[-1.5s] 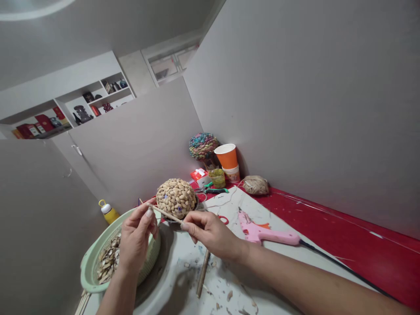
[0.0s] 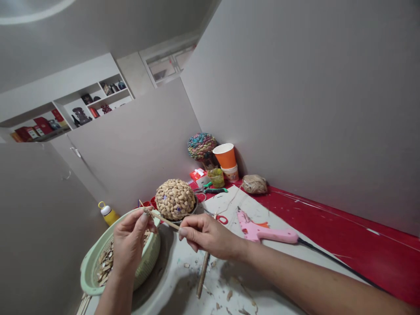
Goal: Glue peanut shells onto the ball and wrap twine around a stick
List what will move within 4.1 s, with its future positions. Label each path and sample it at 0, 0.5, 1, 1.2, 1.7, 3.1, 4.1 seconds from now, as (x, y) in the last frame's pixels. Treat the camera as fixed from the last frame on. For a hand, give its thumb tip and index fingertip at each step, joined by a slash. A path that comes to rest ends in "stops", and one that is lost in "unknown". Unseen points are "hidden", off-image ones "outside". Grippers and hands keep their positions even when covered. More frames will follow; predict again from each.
twine-wrapped wooden stick: (177, 227) (180, 230) (176, 223) (176, 224) (177, 222) (175, 218) (175, 217)
right hand: (177, 230)/(182, 243) (180, 232)/(185, 245) (178, 227)/(187, 238) (178, 227)/(184, 239) (179, 230)/(185, 234) (181, 224)/(188, 235) (183, 222)/(187, 229)

